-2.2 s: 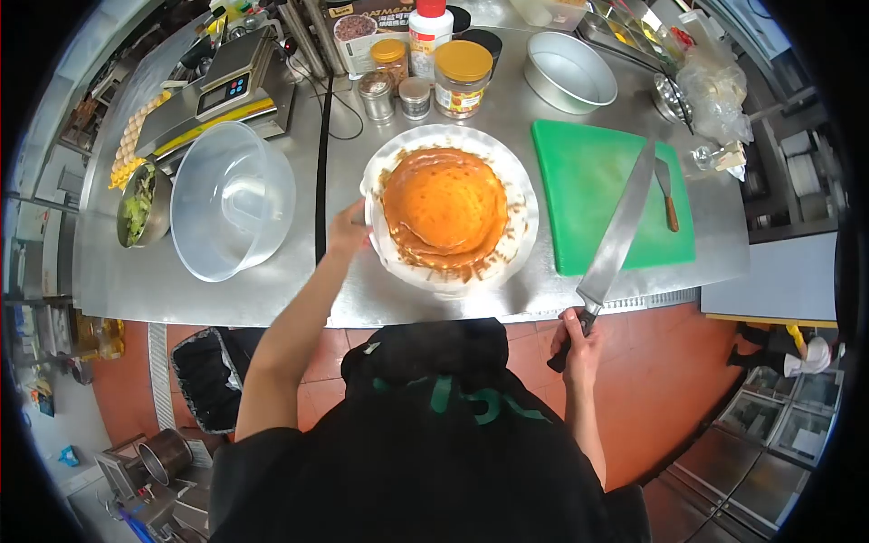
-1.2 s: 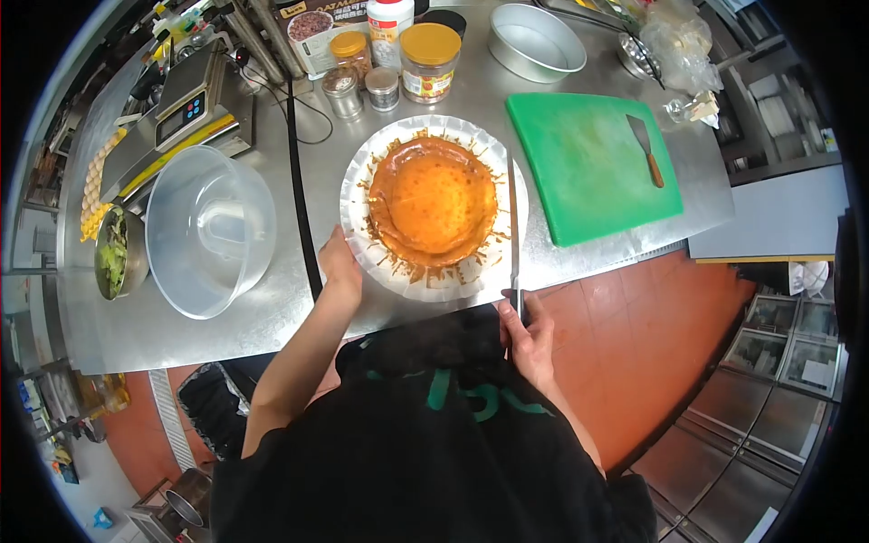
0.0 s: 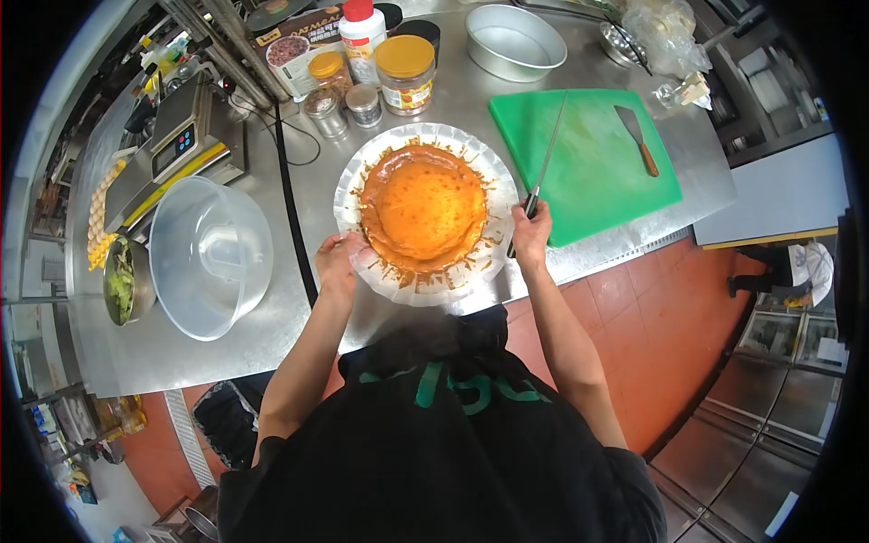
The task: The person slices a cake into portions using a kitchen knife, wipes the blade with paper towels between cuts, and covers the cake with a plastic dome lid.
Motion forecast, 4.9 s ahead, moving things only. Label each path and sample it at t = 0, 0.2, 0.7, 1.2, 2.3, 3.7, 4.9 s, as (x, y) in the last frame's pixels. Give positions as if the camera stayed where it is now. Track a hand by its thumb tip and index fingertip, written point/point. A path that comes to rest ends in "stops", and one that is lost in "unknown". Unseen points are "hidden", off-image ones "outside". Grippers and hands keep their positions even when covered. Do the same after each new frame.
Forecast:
large kitchen knife with black handle: (540, 179) (544, 181) (562, 199) (446, 245) (434, 259) (432, 255) (430, 246)
left hand: (353, 233)/(347, 234) (354, 234)/(347, 232) (354, 236)/(350, 236) (357, 240)/(353, 239) (357, 242)/(355, 242) (355, 237)/(336, 221) (424, 225)/(422, 216)
right hand: (517, 206)/(523, 205) (518, 208)/(523, 206) (541, 217)/(543, 221) (457, 276)/(444, 285) (437, 287)/(432, 296) (434, 281)/(432, 299) (435, 262)/(426, 280)

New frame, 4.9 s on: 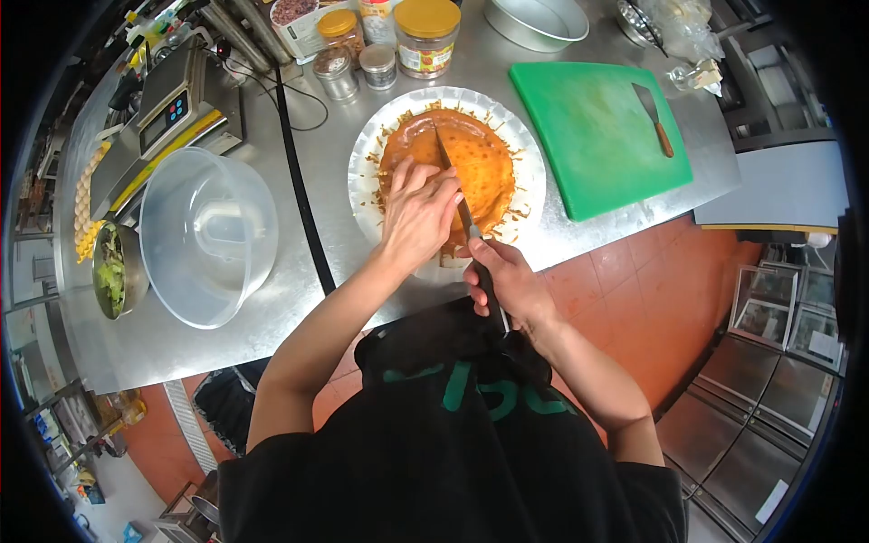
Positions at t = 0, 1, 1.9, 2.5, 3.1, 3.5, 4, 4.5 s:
left hand: (458, 197)/(455, 187) (397, 257)/(397, 264) (413, 265)/(420, 265) (415, 252)/(420, 249) (412, 255)/(413, 262) (423, 253)/(427, 258) (422, 217)/(437, 233) (441, 238)/(437, 239)
right hand: (474, 238)/(461, 257) (464, 275)/(488, 240) (488, 280)/(496, 246) (482, 280)/(490, 259) (482, 283)/(488, 261) stops

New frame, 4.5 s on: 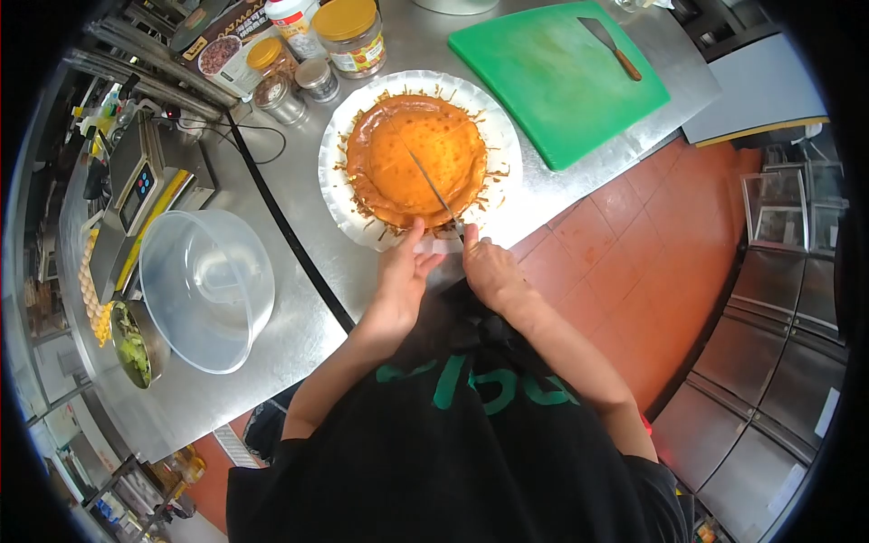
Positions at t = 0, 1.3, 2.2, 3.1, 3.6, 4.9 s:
large kitchen knife with black handle: (449, 213) (450, 216) (460, 230) (466, 232) (477, 248) (628, 373)
left hand: (421, 224)/(421, 226) (436, 226)/(447, 180) (460, 224)/(486, 216) (459, 219)/(467, 220) (457, 217)/(467, 218) (462, 236)/(489, 217)
right hand: (477, 254)/(477, 239) (475, 252)/(477, 240) (475, 250)/(476, 236) (483, 259)/(484, 247) (506, 290)/(509, 279) (624, 416)/(636, 404)

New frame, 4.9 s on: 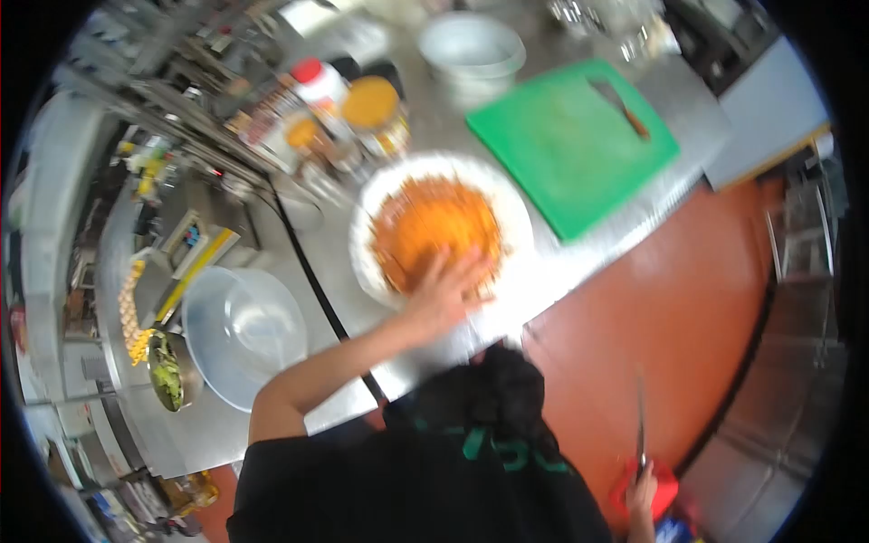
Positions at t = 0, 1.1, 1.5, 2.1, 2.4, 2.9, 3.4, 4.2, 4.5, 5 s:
large kitchen knife with black handle: (641, 434) (689, 274) (682, 265) (656, 223) (630, 234) (613, 193) (624, 237) (574, 216) (551, 225) (591, 239)
white paper towel: hidden (322, 24) outside (563, 208) (607, 262) (629, 260) (493, 165) (570, 214) (549, 222) (565, 182)
left hand: (471, 313)/(494, 297) (278, 43)/(286, 42) outside (548, 214)/(553, 206) (575, 216)/(608, 227) (620, 290)/(616, 231) (510, 160)/(498, 144) (560, 202)/(561, 192) (562, 223)/(551, 208) (575, 180)/(568, 172)
right hand: (634, 476)/(648, 463) (668, 330)/(666, 326) (660, 326)/(660, 321) (643, 313)/(635, 300) (623, 329)/(610, 313) (603, 338)/(605, 308) (608, 346)/(613, 319) (589, 303)/(585, 247) (580, 320)/(565, 277) (605, 323)/(595, 270)

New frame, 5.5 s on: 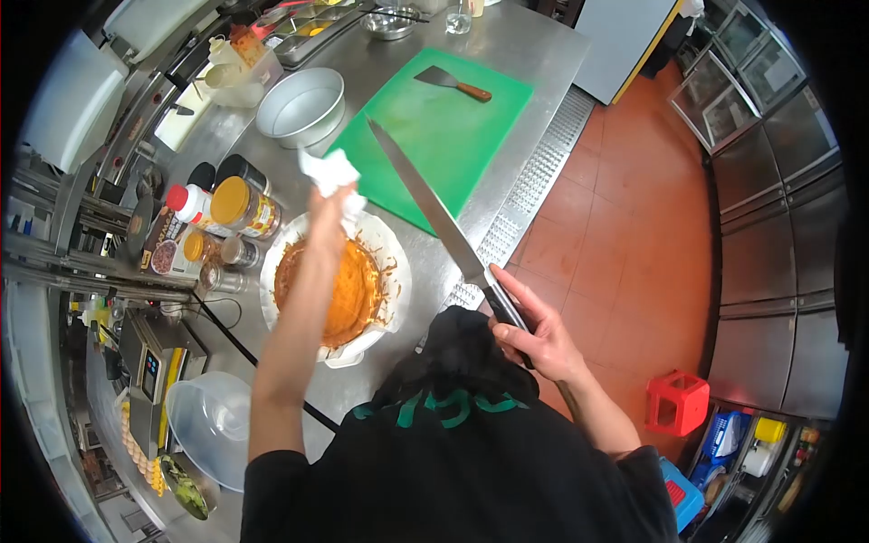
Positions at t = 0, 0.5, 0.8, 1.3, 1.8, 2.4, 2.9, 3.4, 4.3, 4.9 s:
large kitchen knife with black handle: (454, 242) (388, 221) (394, 229) (403, 238) (402, 270) (434, 259) (448, 254) (486, 231) (524, 194) (450, 180)
white paper towel: (331, 175) (390, 244) (374, 235) (375, 243) (356, 238) (297, 215) (340, 212) (344, 181) (426, 124) (373, 147)
left hand: (345, 178)/(340, 170) (377, 209)/(391, 203) (323, 200)/(380, 189) (366, 254)/(385, 200) (364, 221)/(370, 207) (298, 208)/(299, 200) (346, 218)/(324, 193) (330, 203)/(354, 175) (415, 156)/(433, 137) (303, 284)/(296, 274)
right hand: (500, 334)/(495, 273) (476, 280)/(433, 246) (455, 286)/(431, 253) (466, 293)/(441, 264) (463, 336)/(446, 297) (501, 333)/(484, 297) (518, 309)/(481, 284) (571, 298)/(536, 275) (598, 254)/(565, 225) (490, 212)/(478, 201)

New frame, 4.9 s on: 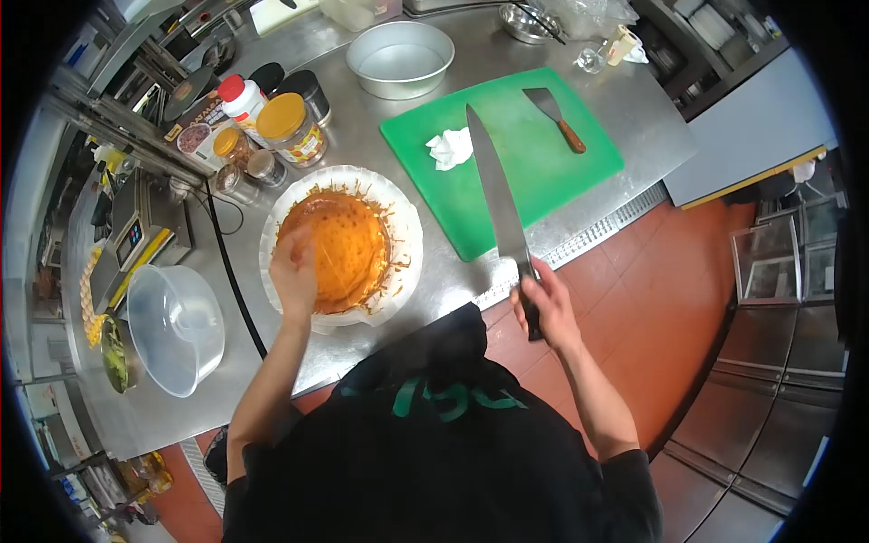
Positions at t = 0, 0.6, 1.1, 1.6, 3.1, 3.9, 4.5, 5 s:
large kitchen knife with black handle: (506, 224) (476, 201) (514, 212) (507, 231) (408, 246) (490, 223) (517, 170) (506, 176)
round cake on white paper liner: (337, 250) (337, 250) (337, 250) (337, 250) (334, 237) (329, 238) (323, 240) (322, 240)
left hand: (311, 244)/(308, 230) (436, 181)/(447, 156) (430, 177)/(447, 157) (435, 179)/(452, 163) (256, 276)/(254, 263) (251, 284)/(258, 286) (282, 302)/(290, 303) (281, 307)/(285, 303)
right hand: (526, 280)/(521, 258) (498, 228)/(487, 238) (527, 266)/(523, 251) (519, 292)/(520, 259) (398, 306)/(408, 301) (474, 264)/(482, 277) (514, 201)/(530, 194) (492, 211)/(504, 200)

